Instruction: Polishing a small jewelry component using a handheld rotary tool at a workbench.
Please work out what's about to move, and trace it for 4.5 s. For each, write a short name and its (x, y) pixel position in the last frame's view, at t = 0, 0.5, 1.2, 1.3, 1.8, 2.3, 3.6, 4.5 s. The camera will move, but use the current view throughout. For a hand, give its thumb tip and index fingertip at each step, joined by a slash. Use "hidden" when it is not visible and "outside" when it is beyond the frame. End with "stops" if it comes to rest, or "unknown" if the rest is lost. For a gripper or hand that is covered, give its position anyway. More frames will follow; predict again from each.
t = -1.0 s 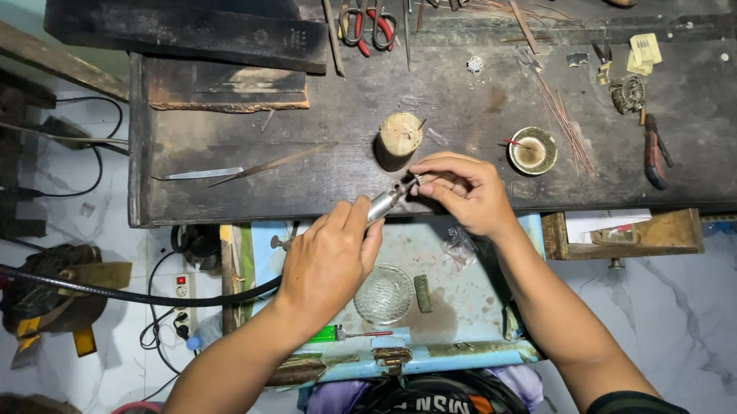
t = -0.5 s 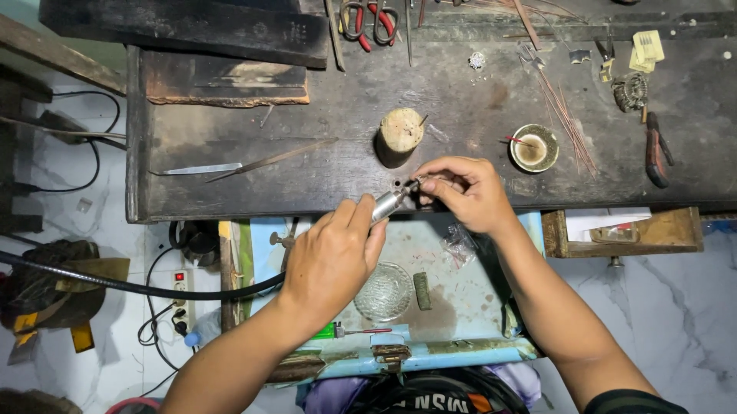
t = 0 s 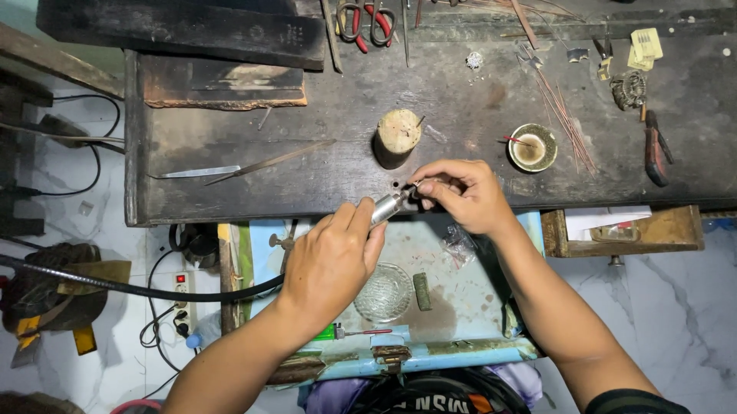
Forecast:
silver rotary tool handpiece with black flexible shaft: (385, 207) (381, 204) (384, 207) (381, 205) (384, 205) (384, 208) (385, 208) (368, 193)
small metal jewelry piece: (416, 186) (417, 177) (415, 183) (416, 179) (415, 184) (414, 183) (414, 186) (425, 168)
left hand: (381, 229)/(370, 204) (377, 225)/(366, 201) (380, 229)/(369, 203) (378, 228)/(368, 203) (381, 228)/(370, 204) (381, 230)/(370, 206) (381, 230)/(370, 205) (368, 213)/(355, 191)
right hand: (416, 185)/(413, 181) (419, 183)/(414, 166) (420, 183)/(417, 178) (420, 181)/(415, 170) (416, 188)/(413, 179) (419, 186)/(413, 173) (417, 185)/(413, 182) (430, 177)/(425, 159)

